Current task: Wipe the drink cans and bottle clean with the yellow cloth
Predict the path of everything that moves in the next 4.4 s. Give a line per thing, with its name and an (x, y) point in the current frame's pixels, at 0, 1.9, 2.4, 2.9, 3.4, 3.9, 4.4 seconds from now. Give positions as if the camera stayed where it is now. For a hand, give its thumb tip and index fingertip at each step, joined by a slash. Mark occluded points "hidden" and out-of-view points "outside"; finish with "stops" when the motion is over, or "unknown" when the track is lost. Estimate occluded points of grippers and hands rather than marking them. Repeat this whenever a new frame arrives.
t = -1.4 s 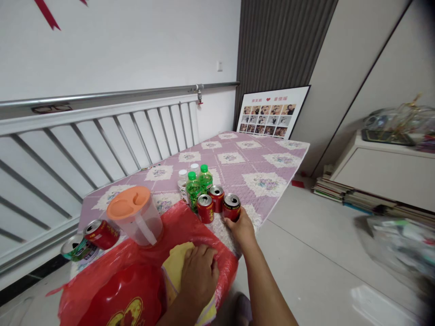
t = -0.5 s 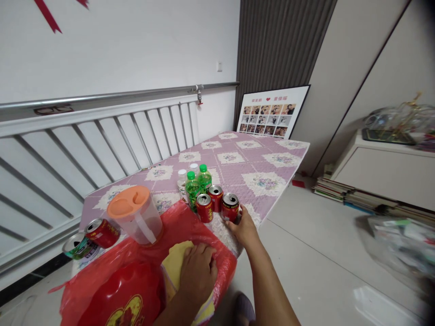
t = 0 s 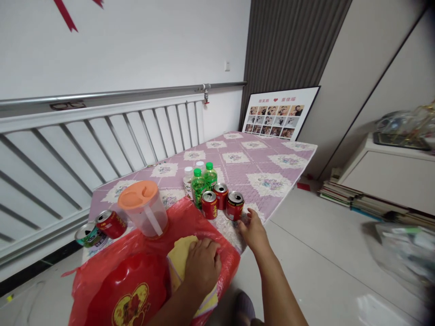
red can with silver top: (111, 224) (111, 224) (111, 220) (120, 221) (119, 219) (115, 260) (134, 272)
left hand: (215, 255)/(221, 249) (59, 287)/(69, 266) (83, 233)/(88, 212) (99, 224)/(111, 200) (96, 224)/(107, 200) (73, 278)/(89, 240) (114, 292)/(115, 262)
right hand: (240, 220)/(246, 208) (175, 243)/(177, 235) (174, 244)/(177, 239) (174, 243)/(177, 237) (176, 242)/(179, 237) (177, 244)/(177, 238) (162, 255)/(163, 239)

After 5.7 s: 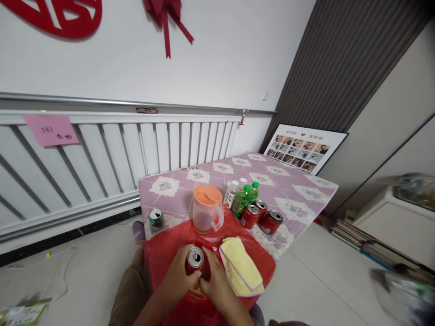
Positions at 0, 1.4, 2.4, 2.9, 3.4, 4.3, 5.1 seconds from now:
clear pitcher with orange lid: (207, 208) (228, 205) (239, 250) (236, 251) (233, 250) (230, 248) (228, 247)
right hand: (203, 274)/(203, 246) (253, 189)/(255, 206) (241, 228)/(249, 238) (231, 231)/(241, 240) (224, 233)/(236, 240) (220, 232)/(228, 237) (216, 231)/(226, 238)

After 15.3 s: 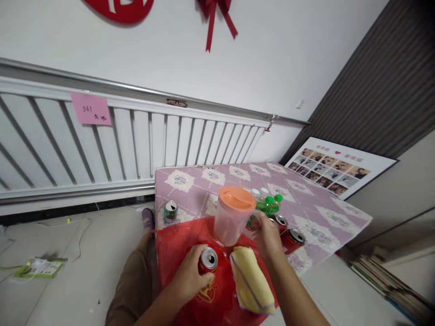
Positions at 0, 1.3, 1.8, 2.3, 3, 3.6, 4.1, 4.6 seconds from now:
clear pitcher with orange lid: (233, 216) (214, 215) stops
yellow cloth: (252, 279) (247, 274) (262, 282) (233, 292) (220, 297) (222, 298) (225, 292) (225, 291)
right hand: (261, 211)/(258, 225) (241, 282)/(244, 258) (264, 275)/(265, 256) (234, 278)/(234, 257) (217, 291)/(220, 259) (219, 294)/(217, 260) (223, 293)/(218, 259) (224, 294)/(218, 258)

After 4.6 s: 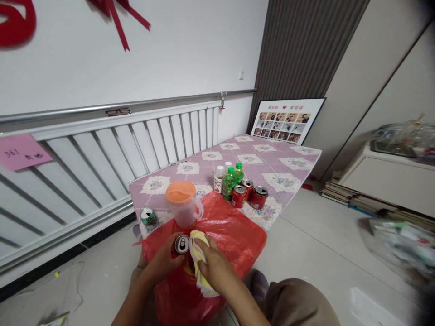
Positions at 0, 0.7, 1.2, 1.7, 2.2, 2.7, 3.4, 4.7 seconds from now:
left hand: (180, 257)/(187, 236) (179, 257)/(186, 234) (185, 252)/(181, 231) (183, 255)/(184, 235) (178, 258)/(185, 234) (185, 252)/(178, 230) (181, 256)/(185, 233) (184, 253)/(186, 234)
right hand: (205, 265)/(194, 239) (207, 271)/(195, 248) (207, 270)/(195, 247) (203, 265)/(198, 239) (202, 260)/(200, 234) stops

